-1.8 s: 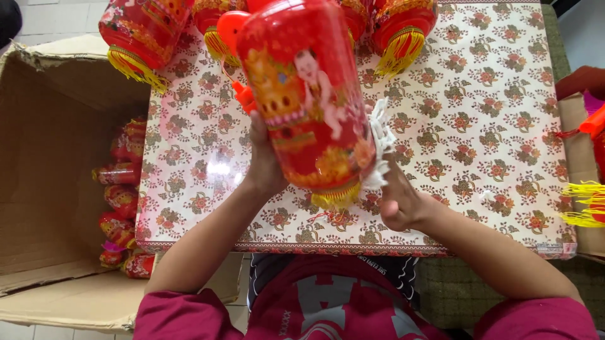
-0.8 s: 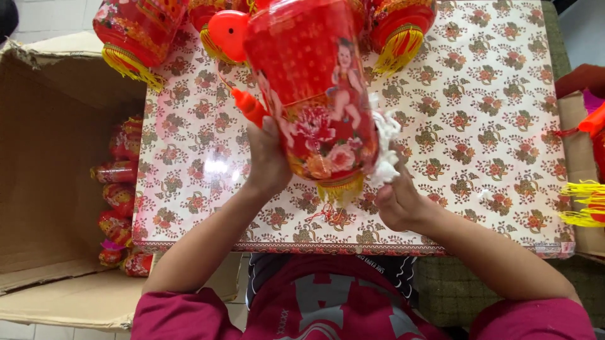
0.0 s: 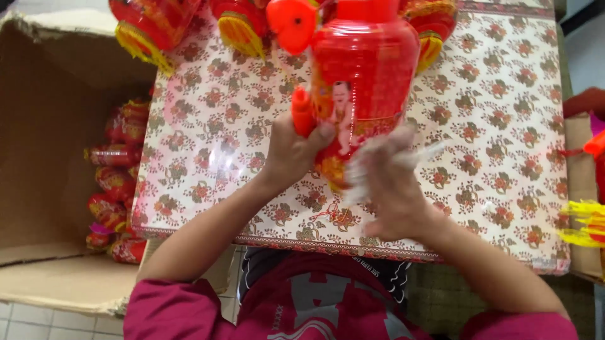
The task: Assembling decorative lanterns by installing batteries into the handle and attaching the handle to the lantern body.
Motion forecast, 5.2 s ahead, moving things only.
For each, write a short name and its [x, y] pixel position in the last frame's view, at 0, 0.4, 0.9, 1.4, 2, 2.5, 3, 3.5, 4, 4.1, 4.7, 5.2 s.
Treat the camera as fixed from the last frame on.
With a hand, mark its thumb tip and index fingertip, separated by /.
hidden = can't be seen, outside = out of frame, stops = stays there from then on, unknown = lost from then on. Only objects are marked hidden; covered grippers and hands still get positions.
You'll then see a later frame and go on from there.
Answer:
red lantern with yellow tassel: [362, 90] [399, 140] [379, 99] [403, 143] [362, 88] [575, 92] outside outside outside outside outside outside
white cloth rag: [369, 170] [451, 129] [373, 171] [426, 138] hidden hidden hidden [424, 132] stops
left hand: [339, 132]/[335, 129] [376, 178]/[365, 143] [347, 136]/[341, 130] [369, 181]/[359, 139] [312, 92]/[332, 107] [430, 89]/[429, 62] outside outside outside outside outside [601, 154]/outside
right hand: [343, 231]/[350, 158] [421, 150]/[492, 103] [359, 194]/[342, 187] [408, 189]/[415, 125] [396, 127]/[402, 99] [511, 199]/outside outside outside outside outside outside outside

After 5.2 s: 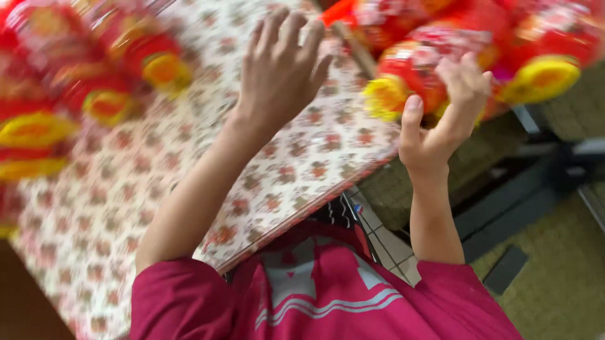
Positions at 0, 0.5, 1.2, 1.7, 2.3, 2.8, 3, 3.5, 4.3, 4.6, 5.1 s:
red lantern with yellow tassel: [137, 42] [137, 42] [182, 89] [138, 130] [83, 228] [115, 214] [91, 219] stops
orange lantern handle tube: hidden hidden hidden hidden [225, 102] [234, 117] [231, 121] [236, 155] [214, 163] stops
left hand: [328, 52]/[317, 24] [237, 66]/[213, 16] [226, 121]/[152, 79] [15, 181]/[44, 171] [24, 308]/[34, 261] [69, 267]/[41, 263] [111, 250]/[94, 234] [215, 163]/[213, 156] [210, 170]/[191, 155] [215, 167]/[201, 160] [212, 168]/[200, 161]
right hand: [420, 97]/[438, 69] [283, 96]/[280, 91] [294, 82]/[288, 66] [278, 74]/[279, 77] [205, 115]/[210, 103] [216, 124]/[228, 116] [218, 138]/[224, 127] [232, 173]/[217, 161] [218, 170]/[210, 156] [215, 172]/[209, 157] [218, 168]/[215, 154]

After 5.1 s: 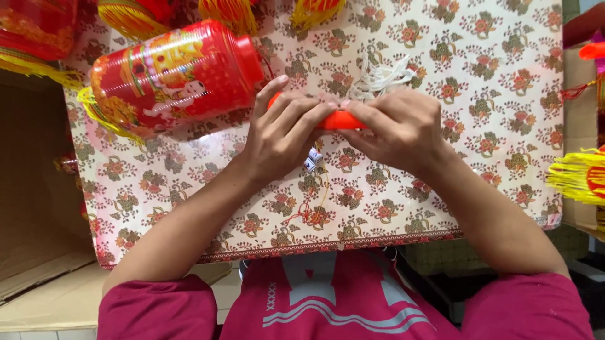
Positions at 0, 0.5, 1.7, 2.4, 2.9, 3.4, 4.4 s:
orange lantern handle tube: [342, 120] [344, 119] [344, 114] [349, 121] [286, 121] [317, 122] [319, 130]
blue and white battery: [316, 156] [316, 156] [316, 156] [316, 156] [316, 156] [338, 140] hidden
left hand: [333, 122]/[330, 106] [339, 129]/[333, 103] [333, 123]/[324, 100] [342, 142]/[336, 93] [288, 146]/[302, 107] [320, 137]/[323, 104] [321, 148]/[324, 110]
right hand: [335, 124]/[346, 108] [341, 121]/[345, 108] [341, 131]/[343, 100] [346, 125]/[353, 109] [327, 172]/[319, 158] [346, 143]/[340, 133] [354, 143]/[357, 140]

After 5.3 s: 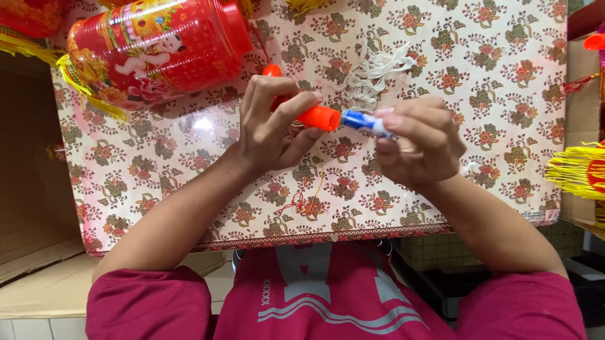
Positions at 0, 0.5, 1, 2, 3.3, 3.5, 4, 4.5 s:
orange lantern handle tube: [314, 116] [299, 94] [299, 104] [328, 149] [327, 155] [328, 157] [324, 160] [322, 156]
blue and white battery: [367, 123] [315, 92] [310, 96] hidden hidden hidden hidden hidden
left hand: [319, 131]/[317, 96] [292, 112]/[305, 80] [299, 118]/[300, 96] [324, 142]/[341, 130] [333, 161]/[329, 132] [339, 162]/[335, 153] [326, 149]/[338, 139] [342, 180]/[329, 146]
right hand: [377, 141]/[386, 124] [342, 115]/[324, 90] [322, 119]/[317, 91] [334, 112]/[314, 100] [329, 128]/[323, 106] [326, 137]/[320, 112] [332, 136]/[326, 111] [327, 138]/[328, 111]

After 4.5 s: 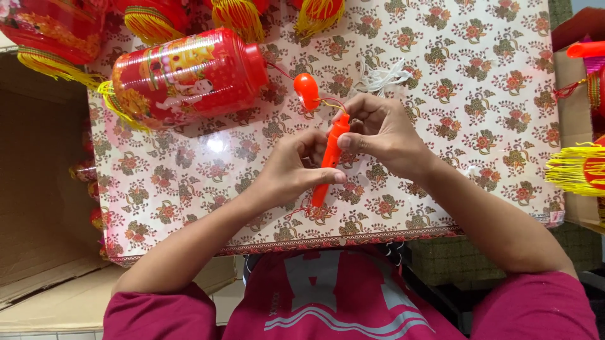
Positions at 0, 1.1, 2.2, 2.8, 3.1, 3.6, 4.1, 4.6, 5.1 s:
orange lantern handle tube: [330, 161] [339, 153] [342, 140] [342, 147] [342, 146] [340, 162] [316, 138] [352, 108] [344, 124]
left hand: [349, 182]/[337, 152] [341, 183]/[343, 158] [339, 165]/[338, 135] [353, 197]/[335, 165] [337, 173]/[355, 153] [356, 199]/[346, 167] [346, 174]/[335, 165] [331, 168]/[305, 180] [328, 162]/[304, 174]
right hand: [335, 143]/[335, 119] [344, 132]/[339, 113] [345, 133]/[341, 111] [348, 136]/[344, 116] [356, 123]/[347, 108] [343, 134]/[324, 123] [331, 150]/[314, 141] [368, 119]/[344, 130] [355, 128]/[343, 146]

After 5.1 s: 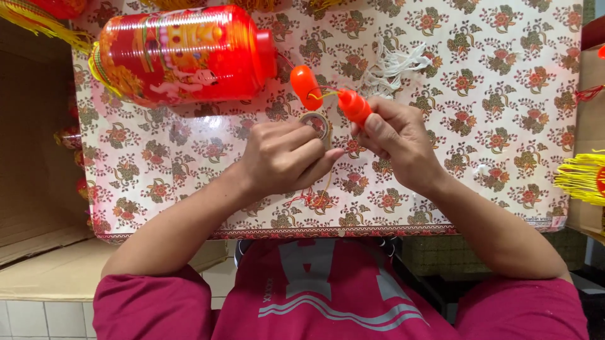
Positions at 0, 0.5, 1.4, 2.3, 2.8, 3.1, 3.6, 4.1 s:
orange lantern handle tube: [357, 110] [350, 126] [344, 124] [352, 123] [345, 119] [351, 123] [342, 121] [336, 122]
left hand: [339, 151]/[310, 161] [330, 133]/[321, 112] [340, 127]/[324, 106] [329, 109]/[329, 102] [331, 109]/[322, 101] [338, 115]/[333, 106] [334, 118]/[319, 108] [345, 126]/[326, 107]
right hand: [370, 116]/[353, 134] [348, 131]/[347, 128] [333, 135]/[347, 112] [347, 127]/[334, 105] [336, 124]/[342, 106] [349, 124]/[341, 95] [333, 128]/[344, 109] [344, 124]/[338, 111]

